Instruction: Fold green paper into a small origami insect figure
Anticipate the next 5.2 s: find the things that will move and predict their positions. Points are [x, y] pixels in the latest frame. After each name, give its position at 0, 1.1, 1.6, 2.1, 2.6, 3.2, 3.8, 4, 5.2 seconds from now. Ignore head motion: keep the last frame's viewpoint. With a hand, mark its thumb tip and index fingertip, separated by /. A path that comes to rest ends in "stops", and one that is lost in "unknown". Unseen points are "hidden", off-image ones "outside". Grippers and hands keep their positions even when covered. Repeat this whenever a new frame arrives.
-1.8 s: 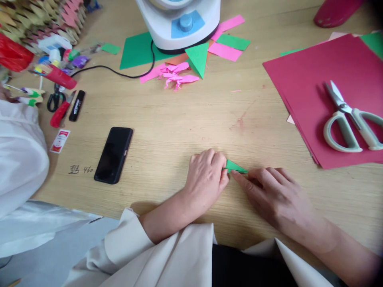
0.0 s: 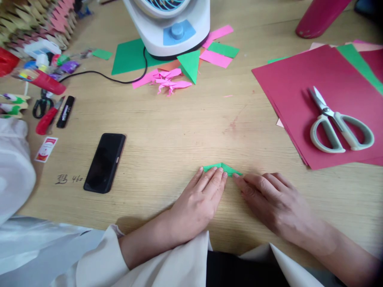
small green folded origami paper: [223, 168] [223, 168] [223, 168] [223, 167] [221, 170] [218, 168] [219, 169] [219, 169] [233, 178]
left hand: [217, 197]/[226, 178] [220, 195]/[228, 176] [221, 195]/[229, 175] [229, 201]/[229, 176] [227, 207]/[227, 177] [217, 201]/[220, 179] [212, 197]/[216, 178] [211, 198]/[217, 177] [222, 180]/[227, 172]
right hand: [251, 194]/[237, 180] [251, 194]/[240, 180] [252, 193]/[235, 179] [251, 193]/[239, 184] [238, 184]/[220, 178] [239, 191]/[218, 179] [238, 194]/[221, 178] [238, 194]/[221, 180] [233, 180]/[227, 172]

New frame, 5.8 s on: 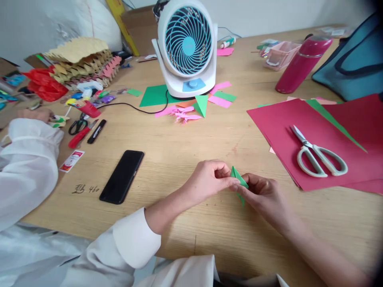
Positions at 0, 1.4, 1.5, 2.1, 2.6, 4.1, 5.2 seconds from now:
small green folded origami paper: [239, 181] [237, 185] [238, 185] [238, 185] [246, 182] [244, 184] [234, 188]
left hand: [241, 181]/[225, 184] [243, 176]/[230, 177] [242, 174]/[229, 176] [245, 176]/[233, 179] [240, 171]/[235, 179] [242, 182]/[233, 188] [228, 184]/[233, 185]
right hand: [230, 187]/[238, 193] [231, 189]/[236, 194] [231, 190]/[236, 195] [230, 189]/[237, 193] [239, 182]/[245, 188] [239, 182]/[243, 186] [242, 194]/[236, 190]

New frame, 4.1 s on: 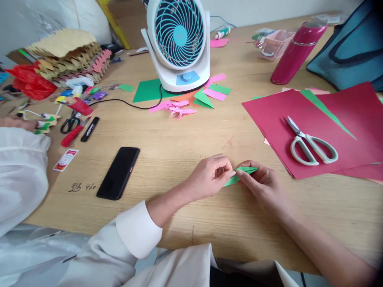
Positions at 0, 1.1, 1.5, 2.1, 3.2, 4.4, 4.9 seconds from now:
small green folded origami paper: [238, 175] [229, 180] [227, 182] [225, 182] [224, 182] stops
left hand: [236, 173]/[228, 179] [223, 176]/[228, 176] [220, 176]/[228, 179] [222, 188]/[223, 190] [215, 193]/[223, 190] [215, 183]/[215, 186] [214, 183]/[214, 186]
right hand: [233, 172]/[237, 177] [237, 185]/[231, 181] [229, 187]/[229, 184] [231, 188]/[227, 188] [235, 191]/[229, 191] [231, 182]/[229, 185] [232, 182]/[229, 185]

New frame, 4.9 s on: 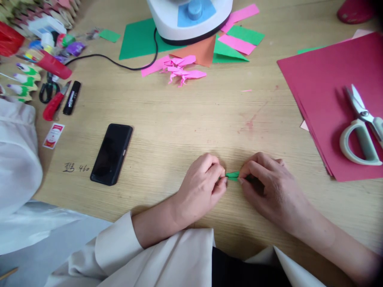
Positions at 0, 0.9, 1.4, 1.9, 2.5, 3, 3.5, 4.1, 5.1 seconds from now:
left hand: [223, 177]/[223, 180] [220, 176]/[222, 179] [217, 179]/[225, 174] [221, 198]/[232, 179] [231, 209]/[235, 179] [230, 209]/[236, 181] [232, 209]/[238, 180] stops
right hand: [245, 178]/[241, 181] [242, 174]/[242, 177] [242, 173]/[243, 175] [243, 172]/[244, 176] [249, 173]/[245, 176] [246, 176]/[241, 173] [249, 178]/[246, 177] [252, 176]/[246, 176] [269, 194]/[248, 186]

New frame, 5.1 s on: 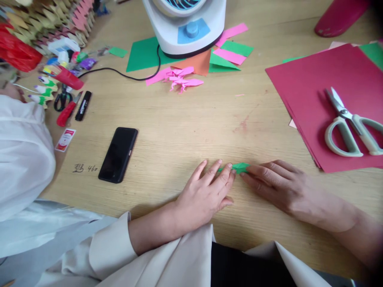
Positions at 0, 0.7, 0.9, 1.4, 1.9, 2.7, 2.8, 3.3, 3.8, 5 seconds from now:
small green folded origami paper: [235, 167] [233, 167] [232, 168] [232, 168] [232, 168] [231, 169] [232, 169] [233, 168] [230, 169] [257, 171]
left hand: [231, 201]/[235, 173] [227, 202]/[230, 174] [211, 192]/[216, 173] [228, 205]/[232, 174] [226, 207]/[229, 173] [220, 205]/[220, 173] [219, 205]/[219, 173] [233, 207]/[233, 169] [222, 196]/[222, 168] [241, 172]/[238, 171]
right hand: [263, 186]/[244, 180] [252, 187]/[237, 175] [252, 187]/[236, 178] [251, 187]/[237, 178] [252, 186]/[237, 176] [252, 186]/[237, 175] [252, 186]/[237, 175] [251, 186]/[235, 174] [251, 185]/[236, 172] [250, 173]/[248, 174]

